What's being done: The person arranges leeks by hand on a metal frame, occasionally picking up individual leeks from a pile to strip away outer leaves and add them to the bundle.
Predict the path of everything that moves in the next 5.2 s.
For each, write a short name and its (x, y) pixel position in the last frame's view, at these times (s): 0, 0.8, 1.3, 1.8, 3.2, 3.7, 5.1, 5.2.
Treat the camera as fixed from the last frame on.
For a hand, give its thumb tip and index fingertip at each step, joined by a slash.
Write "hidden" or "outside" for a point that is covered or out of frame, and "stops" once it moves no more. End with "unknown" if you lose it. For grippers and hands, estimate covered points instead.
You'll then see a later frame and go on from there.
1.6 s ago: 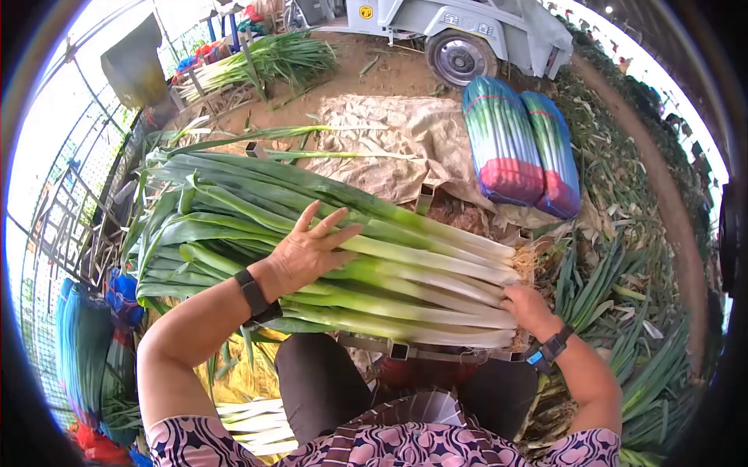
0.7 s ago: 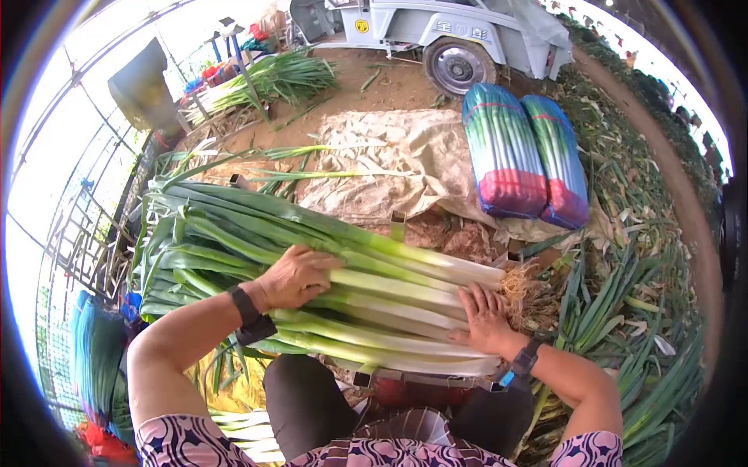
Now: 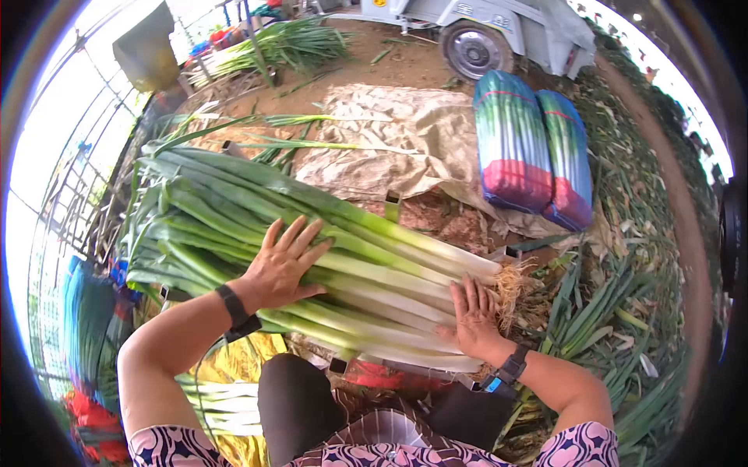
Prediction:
left hand: (320, 288)/(329, 241) (320, 290)/(329, 248) (319, 283)/(328, 248) (321, 276)/(336, 248) (328, 305)/(326, 284) (331, 311)/(328, 290) (325, 275)/(326, 269) (326, 275)/(326, 266)
right hand: (439, 330)/(455, 282) (423, 325)/(446, 289) (410, 335)/(430, 302) (407, 330)/(424, 300) (358, 275)/(354, 252) (349, 288)/(353, 267) (435, 289)/(436, 272) (437, 295)/(437, 280)

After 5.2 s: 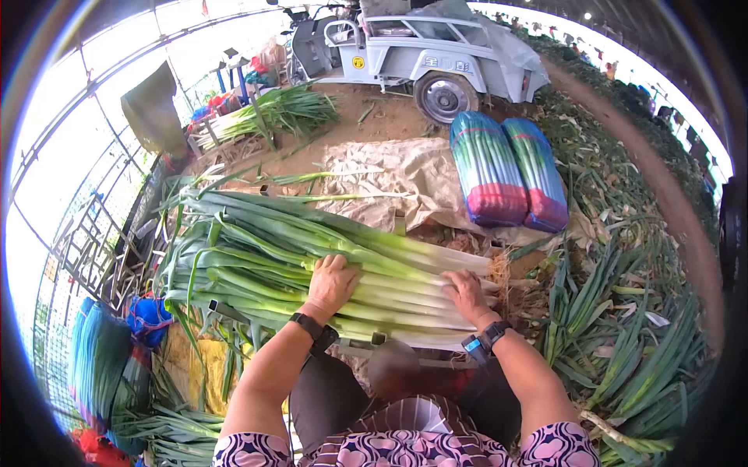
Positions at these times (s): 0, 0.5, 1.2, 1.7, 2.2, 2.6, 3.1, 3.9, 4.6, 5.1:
first small bunch of leeks: hidden hidden hidden hidden hidden hidden (229, 459) (215, 451) (217, 434) (232, 439)
left hand: (358, 277)/(357, 271) (352, 272)/(345, 248) (223, 380)/(219, 374) (270, 434)/(271, 432) (266, 441)/(266, 437) (228, 427)/(226, 421) (265, 439)/(253, 443) (231, 441)/(234, 440) (276, 420)/(288, 415) (226, 449)/(241, 439)
right hand: (445, 287)/(443, 275) (450, 297)/(449, 279) (467, 288)/(465, 271) (485, 282)/(484, 266) (493, 282)/(494, 265) (484, 278)/(484, 262) (495, 275)/(495, 260) (463, 275)/(464, 256) (300, 405)/(308, 397) (319, 421)/(318, 404)

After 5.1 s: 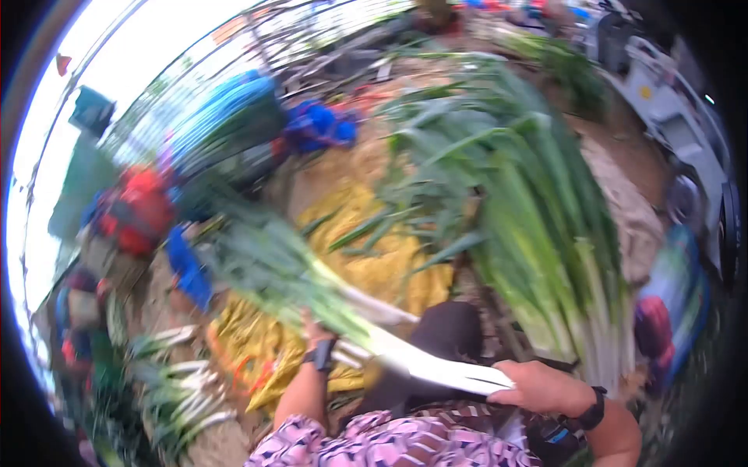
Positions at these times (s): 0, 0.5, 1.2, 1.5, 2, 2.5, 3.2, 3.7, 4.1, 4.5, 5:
first small bunch of leeks: (339, 318) (570, 289) (638, 252) (632, 256) (640, 279) (637, 287) (633, 272) (630, 261) (630, 261) hidden hidden
left hand: (302, 304)/(322, 303) (386, 198)/(351, 141) (610, 232)/(639, 214) (604, 242)/(615, 227) (606, 249)/(618, 243) (603, 277)/(612, 269) (605, 274)/(609, 266) (606, 277)/(622, 263) (598, 252)/(616, 237) (353, 277)/(346, 274) (327, 323)/(328, 343)
right hand: (491, 400)/(494, 377) (630, 369)/(643, 355) (627, 373)/(629, 366) (623, 371)/(626, 367) (620, 384)/(628, 370) (622, 380)/(619, 380) (599, 344)/(617, 329) (599, 344)/(620, 329) (598, 345)/(621, 329) (608, 347)/(624, 330) (617, 349)/(629, 333)

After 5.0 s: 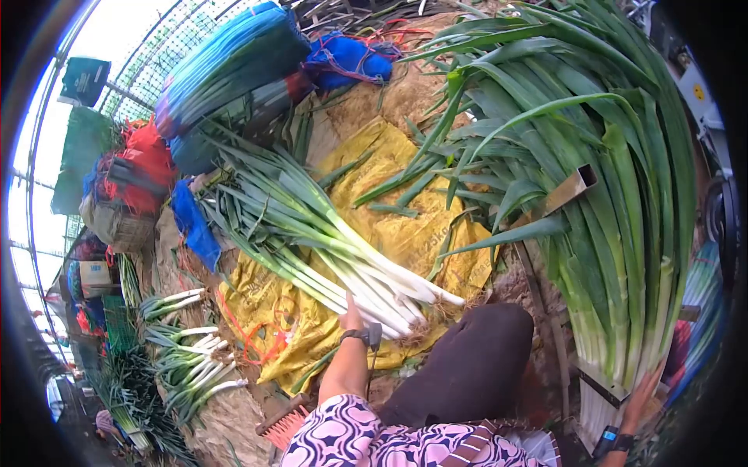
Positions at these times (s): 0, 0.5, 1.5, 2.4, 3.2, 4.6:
second small bunch of leeks: (302, 274) (293, 273) (398, 352) hidden hidden (680, 397)
left hand: (349, 293)/(349, 312) (332, 287)/(335, 291) (338, 301)/(381, 289) unknown
right hand: (650, 375)/(664, 360) (658, 380)/(674, 367) (521, 456)/(524, 424) unknown

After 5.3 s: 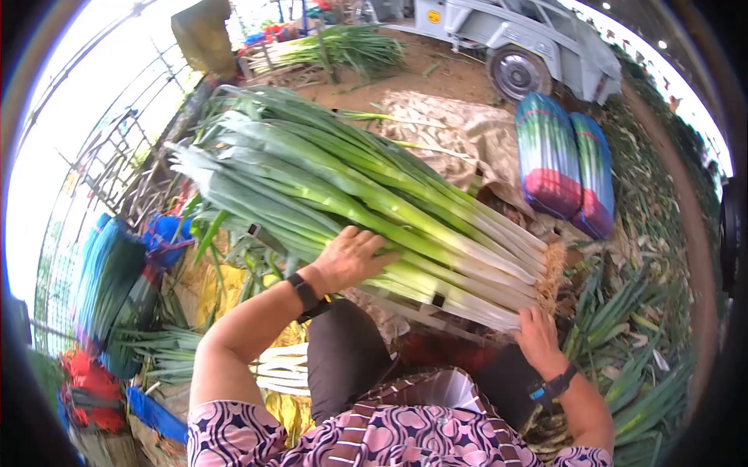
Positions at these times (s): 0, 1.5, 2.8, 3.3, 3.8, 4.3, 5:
second small bunch of leeks: (356, 228) (375, 213) (388, 228) (390, 229) (387, 230) (376, 247) (383, 252)
left hand: (378, 267)/(398, 254) (367, 232)/(365, 223) (388, 236)/(394, 224) (392, 238)/(391, 234) (398, 226)/(406, 214) (386, 252)/(399, 228) (393, 258)/(405, 239)
right hand: (515, 333)/(523, 315) (510, 286)/(518, 265) (532, 309)/(535, 287) (528, 296)/(534, 277) (530, 305)/(531, 288) (526, 321)/(526, 306) (510, 329)/(528, 296)

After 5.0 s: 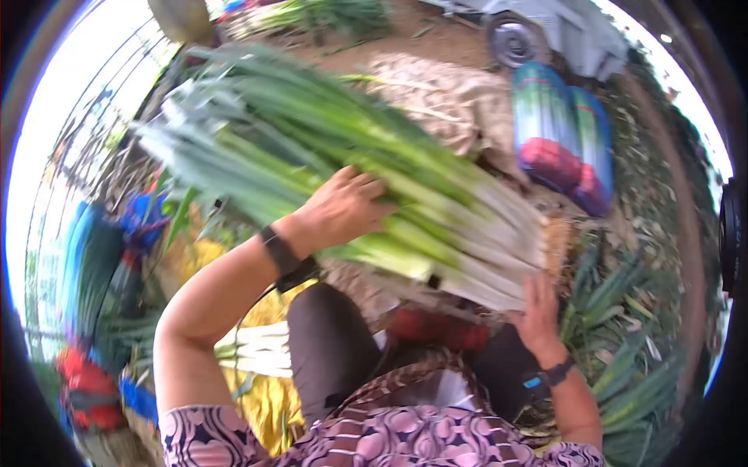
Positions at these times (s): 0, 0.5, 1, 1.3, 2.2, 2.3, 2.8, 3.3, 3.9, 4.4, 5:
second small bunch of leeks: (368, 222) (360, 204) stops
third small bunch of leeks: hidden hidden hidden hidden hidden hidden (204, 334) (200, 327) (184, 348) (210, 347) (360, 154)
left hand: (380, 232)/(395, 209) (395, 234)/(399, 214) (415, 244)/(424, 220) (416, 245)/(430, 222) (408, 219)/(413, 177) (394, 243)/(408, 203) (253, 347)/(247, 327) (241, 318)/(242, 316) (269, 364)/(254, 346) (198, 351)/(215, 325) (346, 145)/(359, 154)
right hand: (510, 311)/(530, 276) (499, 308)/(527, 266) (481, 295)/(509, 253) (488, 294)/(512, 257) (485, 280)/(504, 246) (490, 281)/(507, 247) (509, 277)/(516, 248) (389, 320)/(377, 294) (307, 341)/(298, 323) (368, 388)/(327, 348) (536, 248)/(535, 230)

